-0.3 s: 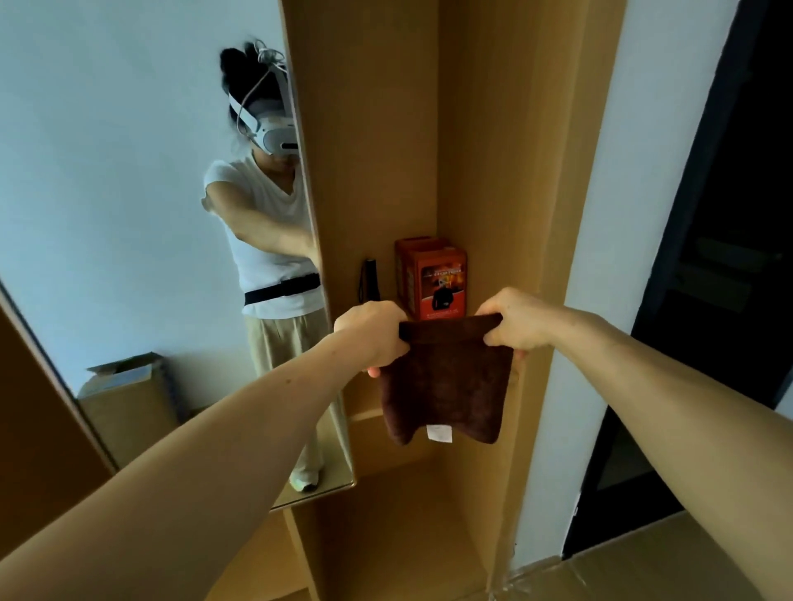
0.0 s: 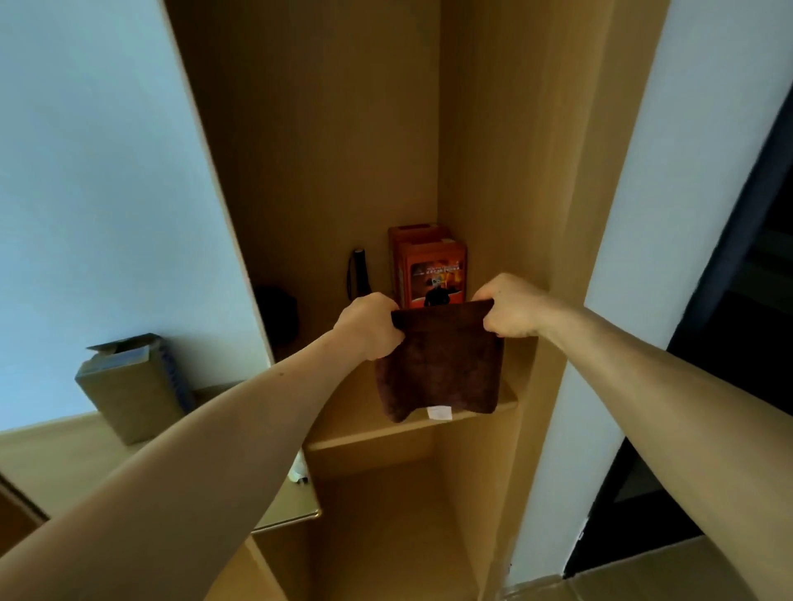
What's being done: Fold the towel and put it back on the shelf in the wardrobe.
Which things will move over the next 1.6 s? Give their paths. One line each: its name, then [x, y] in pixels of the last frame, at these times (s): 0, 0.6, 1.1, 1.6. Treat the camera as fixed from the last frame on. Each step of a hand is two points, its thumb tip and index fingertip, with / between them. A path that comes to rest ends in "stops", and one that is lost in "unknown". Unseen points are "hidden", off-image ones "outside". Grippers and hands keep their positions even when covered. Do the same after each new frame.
dark brown towel: [440, 359] [453, 365] stops
left hand: [397, 330]/[399, 330] [429, 415]/[433, 377] [446, 386]/[433, 360] [446, 387]/[434, 361]
right hand: [492, 320]/[463, 313] [496, 387]/[488, 384] [456, 377]/[454, 354] [456, 383]/[451, 356]

